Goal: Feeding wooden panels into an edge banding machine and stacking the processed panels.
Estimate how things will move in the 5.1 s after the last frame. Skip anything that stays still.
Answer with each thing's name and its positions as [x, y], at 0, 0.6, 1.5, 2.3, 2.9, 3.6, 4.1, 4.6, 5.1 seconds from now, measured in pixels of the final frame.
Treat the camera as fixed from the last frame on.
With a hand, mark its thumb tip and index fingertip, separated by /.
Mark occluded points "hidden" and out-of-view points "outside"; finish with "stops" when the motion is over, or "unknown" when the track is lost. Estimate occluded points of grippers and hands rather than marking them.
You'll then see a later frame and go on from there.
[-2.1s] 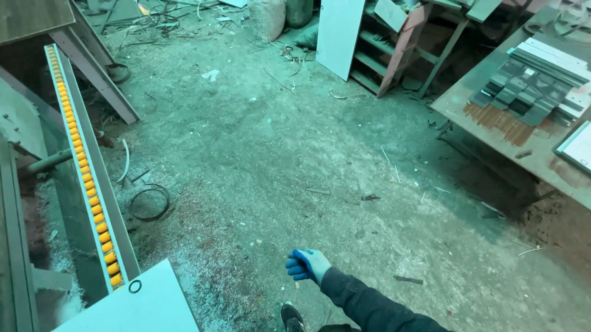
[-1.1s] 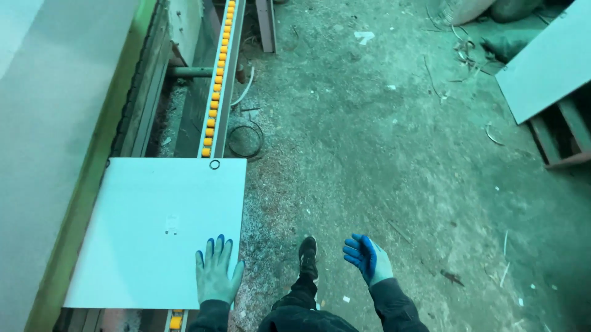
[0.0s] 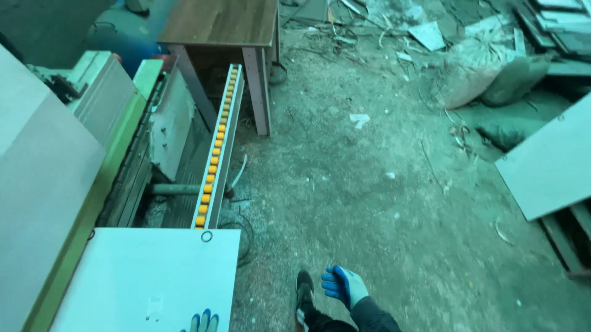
white rectangular wooden panel: [150, 290] [162, 242] [187, 152] [209, 118] [213, 87] [231, 101] [234, 146] [264, 248] outside
left hand: [236, 329]/[222, 303] [247, 270]/[231, 248] [257, 156]/[239, 141] [242, 101]/[230, 99] [267, 95]/[254, 92] [272, 142]/[271, 158] [270, 208]/[258, 223] [373, 303]/[362, 279] outside
right hand: [337, 264]/[326, 269] [330, 195]/[323, 201] [278, 112]/[274, 121] [252, 83]/[255, 91] [260, 67]/[267, 78] [285, 126]/[296, 137] [265, 93]/[274, 97] [227, 171]/[238, 172] outside

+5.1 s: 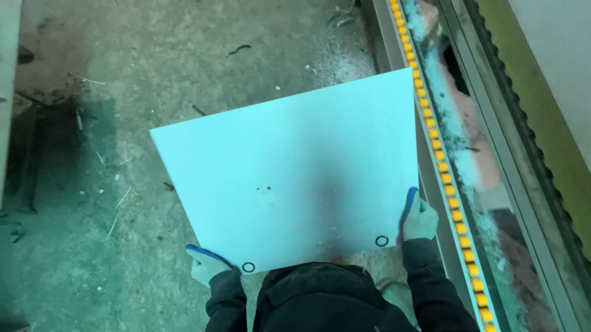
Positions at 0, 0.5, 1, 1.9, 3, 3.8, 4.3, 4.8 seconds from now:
white rectangular wooden panel: [297, 180] [284, 104] [264, 10] outside outside outside outside outside
left hand: [188, 246]/[213, 246] [187, 132]/[185, 136] [186, 36]/[191, 49] outside outside outside outside outside
right hand: [416, 191]/[405, 205] [373, 108]/[366, 128] outside/[341, 11] outside outside outside outside outside

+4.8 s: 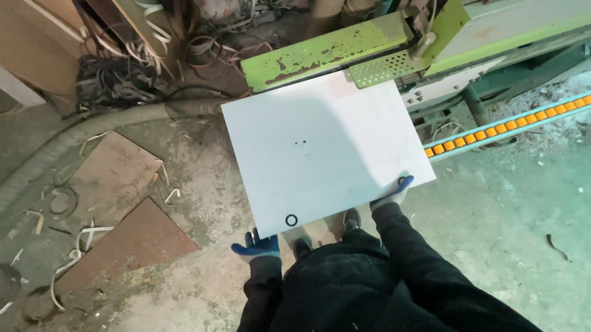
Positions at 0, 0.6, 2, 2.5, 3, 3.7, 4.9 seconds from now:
white rectangular wooden panel: [326, 148] [352, 136] [491, 93] stops
left hand: [230, 239]/[246, 233] [275, 186]/[276, 191] [362, 179]/[372, 189] [424, 162]/[426, 152] [450, 143]/[438, 137] [487, 115]/[477, 120] [563, 96]/[547, 99]
right hand: [416, 166]/[390, 165] [451, 138]/[424, 156] [433, 190]/[426, 197] [477, 218]/[458, 213] [567, 219]/[540, 212] outside/[570, 222] outside

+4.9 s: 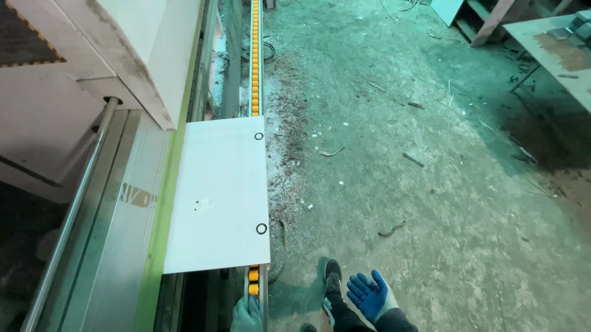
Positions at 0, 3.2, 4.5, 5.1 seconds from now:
right hand: [373, 270]/[357, 275] [383, 38]/[371, 45] outside outside

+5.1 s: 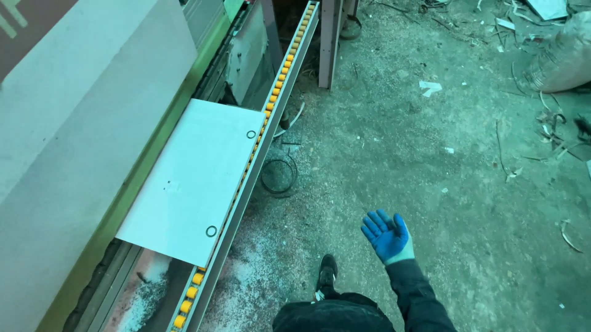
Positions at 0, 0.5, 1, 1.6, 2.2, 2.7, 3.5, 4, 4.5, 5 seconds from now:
white rectangular wooden panel: [191, 178] [191, 178] [216, 95] [235, 66] [254, 33] [265, 15] [272, 4] outside [311, 15] [321, 50]
right hand: [397, 214]/[378, 209] [387, 163]/[370, 165] [424, 114]/[410, 120] [387, 73]/[373, 78] [387, 11]/[375, 19] [366, 9]/[357, 19] outside outside outside [328, 17]/[321, 15]

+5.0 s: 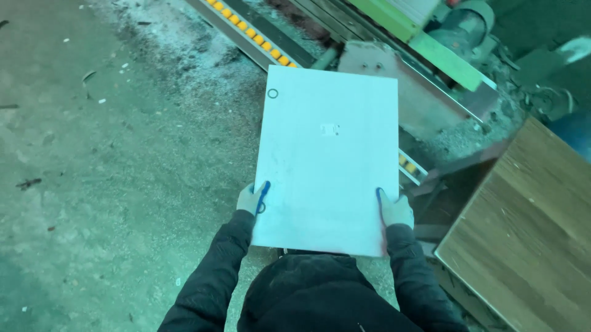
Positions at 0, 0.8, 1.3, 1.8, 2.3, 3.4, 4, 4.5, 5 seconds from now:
white rectangular wooden panel: [326, 155] [132, 112] outside outside outside outside outside outside outside
left hand: [271, 180]/[265, 185] [161, 231]/[171, 218] outside/[5, 131] outside outside outside outside outside outside
right hand: [376, 189]/[398, 196] [204, 60]/[210, 72] outside outside outside outside outside outside outside

